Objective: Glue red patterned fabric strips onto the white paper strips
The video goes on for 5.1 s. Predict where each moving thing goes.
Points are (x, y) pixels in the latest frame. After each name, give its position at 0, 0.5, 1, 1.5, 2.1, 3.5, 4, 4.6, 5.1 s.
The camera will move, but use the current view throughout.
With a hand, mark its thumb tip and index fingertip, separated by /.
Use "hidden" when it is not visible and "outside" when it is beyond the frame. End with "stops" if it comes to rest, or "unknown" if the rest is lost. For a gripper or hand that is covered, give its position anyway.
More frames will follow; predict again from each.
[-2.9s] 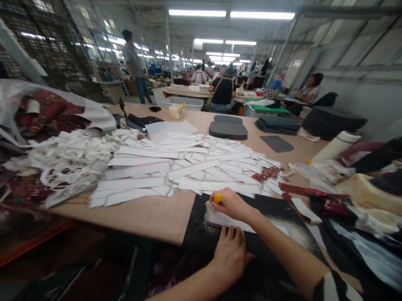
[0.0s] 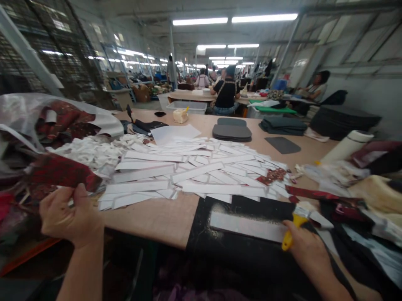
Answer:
yellow-handled brush: (294, 227) (235, 209) (263, 217) (318, 218) (265, 199) (235, 183) (231, 182) (274, 181) (244, 182)
white strip with red patterned face: (64, 172) (138, 204) stops
white strip with red patterned face: (220, 190) (220, 190) (220, 190) (226, 188) (213, 188) (224, 194) (220, 196) (235, 189) (239, 192)
left hand: (124, 186)/(125, 181) (203, 228)/(210, 223) (217, 231)/(220, 233) (218, 194)/(217, 196) (227, 191)/(228, 195) (226, 186)/(227, 187) (221, 188)/(220, 187) (138, 163)/(134, 162) (235, 180)/(230, 177)
right hand: (292, 234)/(286, 225) (231, 210)/(228, 209) (260, 215)/(258, 220) (306, 213)/(305, 213) (263, 195)/(256, 189) (227, 186)/(228, 177) (225, 186)/(225, 176) (267, 185)/(264, 179) (231, 189)/(232, 176)

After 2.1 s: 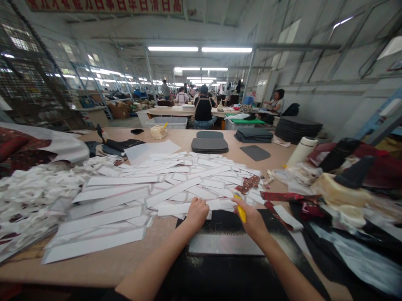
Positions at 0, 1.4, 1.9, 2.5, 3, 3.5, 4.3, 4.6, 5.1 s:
yellow-handled brush: (240, 210) (210, 198) (206, 198) (248, 189) (211, 200) (248, 219) (271, 234) (275, 234) (279, 234)
white strip with red patterned face: (187, 207) (197, 213) (194, 215) (214, 203) (198, 211) (218, 221) (229, 245) stops
left hand: (206, 207)/(207, 211) (201, 204)/(203, 204) (196, 206)/(195, 205) (94, 194)/(89, 194) (197, 201)/(195, 198) (199, 211)/(198, 211) (194, 241)/(194, 242) stops
right hand: (238, 207)/(232, 200) (203, 203)/(203, 193) (200, 204)/(200, 192) (242, 194)/(239, 188) (198, 210)/(200, 195) (237, 230)/(234, 217) (263, 244)/(260, 234) (269, 243)/(265, 233) (276, 241)/(268, 229)

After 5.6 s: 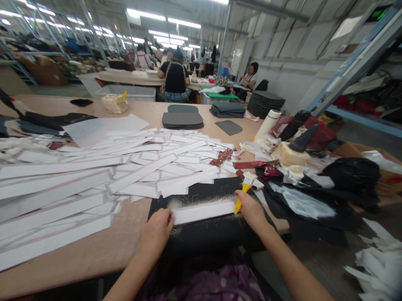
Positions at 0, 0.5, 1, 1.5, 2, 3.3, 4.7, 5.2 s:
yellow-handled brush: (242, 194) (223, 203) (266, 199) (176, 194) (214, 194) (258, 201) (238, 201) (228, 202)
white strip with red patterned face: (205, 212) (201, 214) (201, 214) (201, 214) (201, 214) (201, 214) (201, 190) outside
left hand: (171, 216)/(170, 217) (181, 230)/(189, 220) (185, 230)/(191, 219) (205, 236)/(206, 222) (202, 236)/(205, 221) (236, 203)/(236, 204) (200, 197)/(198, 199) outside
right hand: (243, 201)/(237, 193) (224, 198)/(220, 201) (257, 196)/(256, 198) (169, 201)/(170, 202) (212, 191)/(212, 195) (256, 204)/(248, 194) (229, 206)/(229, 200) unknown

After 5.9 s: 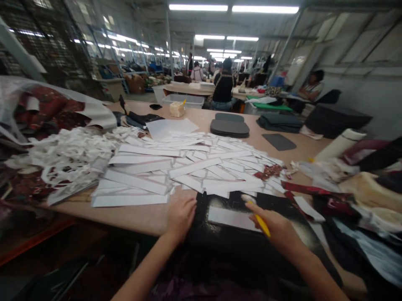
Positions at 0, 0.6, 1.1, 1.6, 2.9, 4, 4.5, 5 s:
yellow-handled brush: (256, 215) (230, 207) (262, 217) (315, 210) (247, 180) (291, 218) (298, 221) (293, 219)
white strip with red patterned face: (232, 186) (232, 186) (232, 186) (225, 187) (230, 178) (246, 222) (244, 221) (241, 220)
left hand: (189, 207)/(193, 202) (221, 229)/(223, 225) (222, 228)/(224, 225) (250, 194)/(247, 195) (229, 170)/(225, 171) (212, 211)/(210, 213) (211, 210)/(209, 215) (212, 210)/(211, 209)
right hand: (256, 216)/(248, 206) (230, 206)/(231, 208) (268, 214)/(265, 215) (311, 208)/(303, 204) (235, 188)/(236, 176) (280, 224)/(278, 216) (293, 228)/(287, 217) (295, 227)/(283, 215)

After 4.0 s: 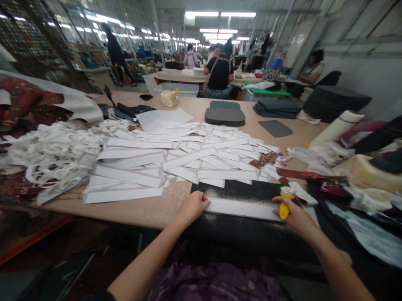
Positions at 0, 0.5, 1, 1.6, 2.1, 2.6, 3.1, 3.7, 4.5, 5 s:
yellow-handled brush: (285, 203) (292, 206) (287, 204) (319, 214) (267, 196) (209, 195) (231, 193) (332, 210) (307, 213) (319, 216)
white strip with red patterned face: (242, 209) (240, 208) (237, 207) (237, 209) (237, 209) (237, 209) (237, 209) (237, 209) (228, 207) (230, 206)
left hand: (207, 201)/(206, 203) (207, 200)/(204, 205) (208, 200)/(206, 199) (222, 218)/(224, 212) (237, 225)/(237, 215) (241, 229)/(238, 217) (239, 226)/(239, 215) (245, 215)/(242, 217) (276, 210)/(277, 213) (286, 212)/(283, 215)
right hand: (275, 209)/(273, 202) (287, 212)/(281, 203) (289, 212)/(278, 201) (308, 207)/(303, 210) (266, 197)/(263, 194) (207, 191)/(209, 192) (232, 191)/(233, 193) (321, 206)/(319, 210) (302, 213)/(293, 203) (318, 220)/(307, 205)

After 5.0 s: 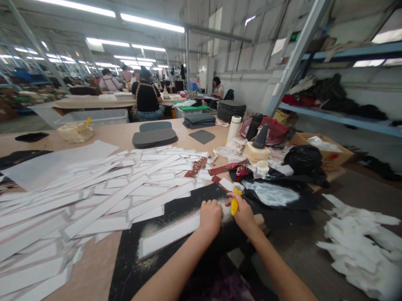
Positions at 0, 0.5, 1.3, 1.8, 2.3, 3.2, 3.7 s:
yellow-handled brush: (236, 200) (230, 203) (207, 208) (206, 209) (198, 212) (218, 170) (217, 150)
white strip with red patterned face: (180, 229) (177, 231) (198, 209) (104, 228) outside hidden hidden
dark red fabric strip: (225, 168) (225, 168) (225, 168) (225, 168) (225, 168) (218, 196) (237, 153)
left hand: (219, 208)/(219, 212) (214, 209)/(216, 212) (192, 223)/(192, 215) (51, 233)/(45, 231) (16, 206)/(16, 215) (149, 256)/(157, 248) unknown
right hand: (236, 203)/(227, 195) (228, 206)/(221, 198) (202, 213)/(200, 207) (202, 216)/(199, 211) (192, 223)/(190, 215) (219, 178)/(213, 172) (218, 156)/(216, 154)

